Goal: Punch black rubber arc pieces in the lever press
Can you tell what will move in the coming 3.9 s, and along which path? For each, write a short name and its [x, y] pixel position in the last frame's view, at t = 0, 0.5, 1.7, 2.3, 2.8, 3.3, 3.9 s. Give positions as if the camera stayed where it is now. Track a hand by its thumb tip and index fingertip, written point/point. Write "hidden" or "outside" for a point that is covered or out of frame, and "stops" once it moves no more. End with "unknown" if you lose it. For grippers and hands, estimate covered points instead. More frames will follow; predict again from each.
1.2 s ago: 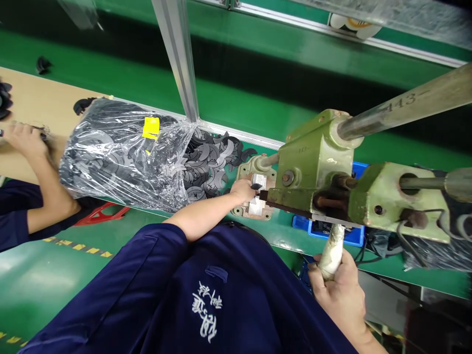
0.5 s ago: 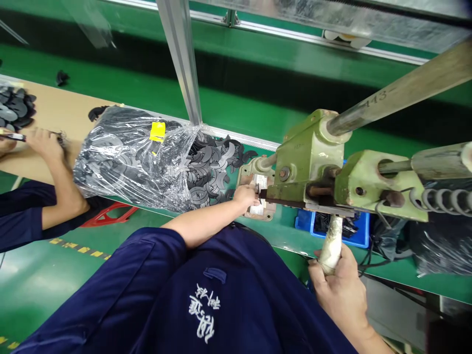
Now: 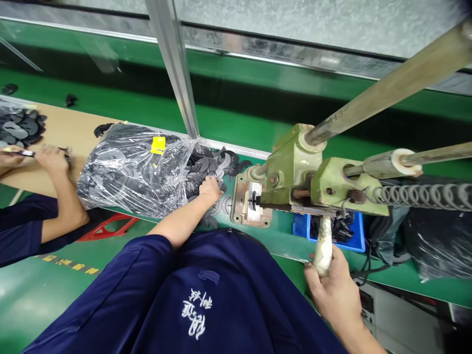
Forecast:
tape-wrapped press lever: [324, 246] [324, 246] [324, 246] [324, 247] [325, 247] [324, 248] [440, 298]
black rubber arc piece: hidden [226, 186] [247, 193] [247, 193] [248, 193] [248, 195] [243, 194]
left hand: [222, 193]/[214, 182] [230, 191]/[229, 189] [254, 197]/[248, 199] [250, 197]/[247, 197] [253, 197]/[248, 197] [251, 198]/[248, 199] [246, 200]/[243, 200]
right hand: [309, 261]/[318, 248] [309, 262]/[319, 246] [310, 262]/[322, 243] [310, 262]/[320, 244] [310, 262]/[320, 245] [310, 262]/[320, 245] [385, 250]/[361, 233]

